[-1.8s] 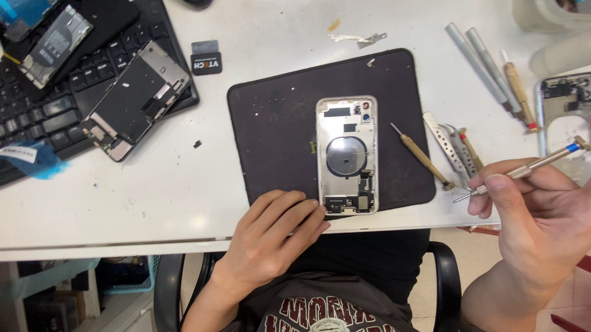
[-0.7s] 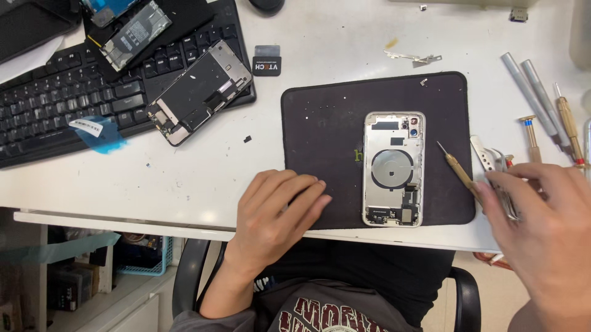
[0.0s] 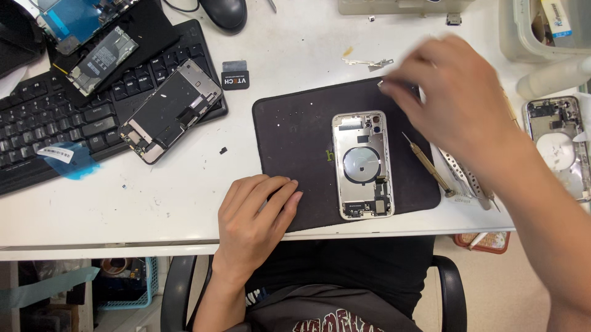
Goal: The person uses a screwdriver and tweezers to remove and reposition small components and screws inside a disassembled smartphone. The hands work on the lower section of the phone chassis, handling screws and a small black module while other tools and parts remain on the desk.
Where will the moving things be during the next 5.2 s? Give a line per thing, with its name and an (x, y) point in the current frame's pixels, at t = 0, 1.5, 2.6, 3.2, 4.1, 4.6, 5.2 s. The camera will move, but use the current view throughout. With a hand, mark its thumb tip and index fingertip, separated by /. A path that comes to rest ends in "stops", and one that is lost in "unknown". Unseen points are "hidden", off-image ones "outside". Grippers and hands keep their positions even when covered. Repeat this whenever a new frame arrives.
thin silver metal bracket: (359, 63) hidden (360, 214) stops
left hand: (296, 193)/(292, 185) (340, 226)/(344, 215) stops
right hand: (391, 89)/(398, 80) (366, 223)/(378, 215) (372, 225)/(374, 209) (370, 223)/(371, 209) (365, 223)/(368, 210) (364, 225)/(368, 211) (366, 228)/(370, 216)

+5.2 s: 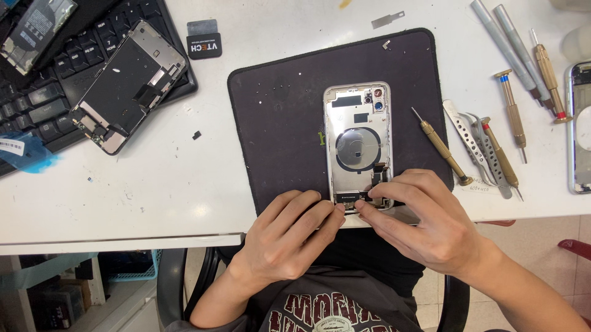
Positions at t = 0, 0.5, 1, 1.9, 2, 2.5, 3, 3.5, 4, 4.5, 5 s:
right hand: (362, 219)/(367, 207) (366, 217)/(361, 201) (362, 220)/(352, 208) (366, 222)/(356, 204) (374, 221)/(366, 205) (393, 218)/(393, 203) (389, 217)/(387, 201) (401, 214)/(391, 196) (393, 217)/(389, 198) (430, 205)/(430, 189) (456, 168)/(468, 159)

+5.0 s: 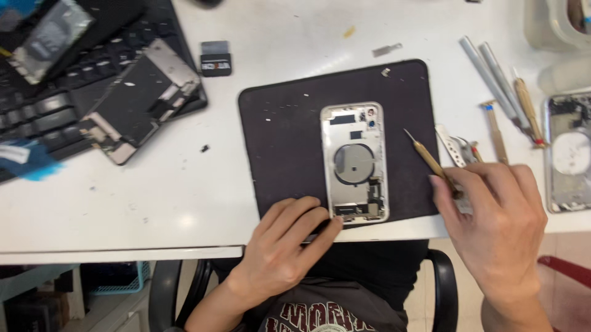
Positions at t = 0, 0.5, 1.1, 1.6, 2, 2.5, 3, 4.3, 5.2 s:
brass screwdriver with dark cap: (431, 161) (433, 103) (307, 71) (308, 73) (389, 169) (385, 223) (387, 222) (371, 217) (348, 216)
left hand: (326, 234)/(336, 219) (328, 231)/(334, 217) (327, 235)/(333, 219) (328, 234)/(334, 221) (329, 233)/(332, 220) (344, 235)/(336, 216) stops
right hand: (443, 184)/(454, 176) (462, 77)/(449, 91) (292, 77)/(305, 42) (293, 80)/(300, 45) (378, 170)/(420, 120) (375, 228)/(412, 191) (375, 226)/(413, 193) (372, 221)/(389, 201) (349, 222)/(345, 212)

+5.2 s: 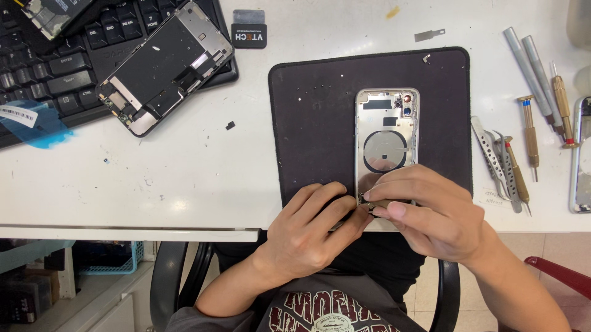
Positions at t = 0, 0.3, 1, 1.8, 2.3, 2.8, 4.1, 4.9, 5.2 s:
brass screwdriver with dark cap: (386, 205) (385, 206) (381, 205) (379, 212) (375, 210) (380, 217) (328, 59) (408, 209) (402, 209)
right hand: (378, 211)/(388, 199) (379, 219)/(374, 207) (368, 220)/(373, 208) (371, 222)/(368, 206) (378, 220)/(381, 203) (378, 232)/(372, 218) (318, 64)/(335, 30) (392, 214)/(421, 197) (388, 212)/(418, 195)

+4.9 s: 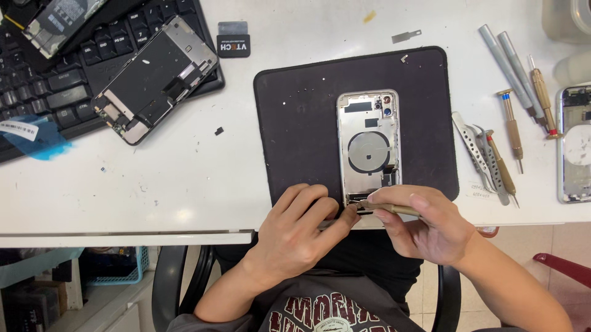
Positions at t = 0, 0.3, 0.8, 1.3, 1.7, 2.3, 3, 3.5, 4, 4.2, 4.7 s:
brass screwdriver with dark cap: (395, 208) (390, 209) (387, 203) (384, 204) (379, 209) (365, 217) (358, 219) (359, 220) (361, 207) (364, 214) (414, 209)
right hand: (382, 214)/(404, 196) (378, 213)/(401, 194) (370, 212)/(396, 184) (368, 213)/(392, 186) (365, 210)/(378, 195) (362, 230)/(358, 223) (361, 223)/(359, 211) (359, 226)/(352, 218) (363, 221)/(362, 209) (362, 230)/(357, 216) (409, 213)/(407, 181)

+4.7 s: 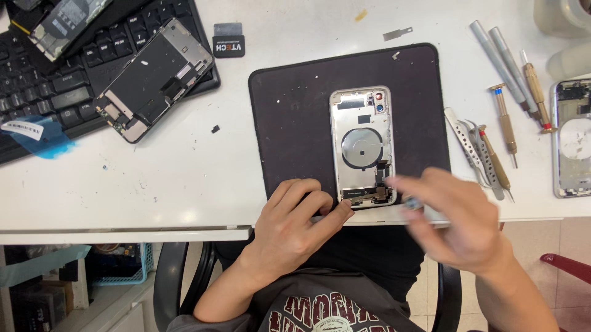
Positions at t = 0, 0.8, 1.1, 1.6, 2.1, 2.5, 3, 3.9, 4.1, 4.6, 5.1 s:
brass screwdriver with dark cap: (409, 202) (386, 223) (384, 223) (386, 223) (389, 224) (390, 223) (390, 223) (391, 223) (429, 233) (352, 63) (308, 61)
left hand: (345, 217)/(348, 206) (349, 215)/(347, 205) (349, 215)/(345, 203) (340, 222)/(349, 203) (345, 217)/(350, 202) (340, 224)/(345, 203) (339, 222)/(343, 202) (338, 223)/(343, 204) (337, 225)/(344, 203) (338, 217)/(343, 195) (341, 216)/(344, 197)
right hand: (405, 206)/(402, 174) (384, 215)/(381, 196) (384, 213)/(378, 197) (384, 216)/(379, 198) (384, 218)/(378, 197) (385, 218)/(379, 196) (384, 220)/(378, 197) (382, 218)/(380, 199) (413, 218)/(414, 198) (376, 44)/(353, 67) (298, 70)/(307, 2)

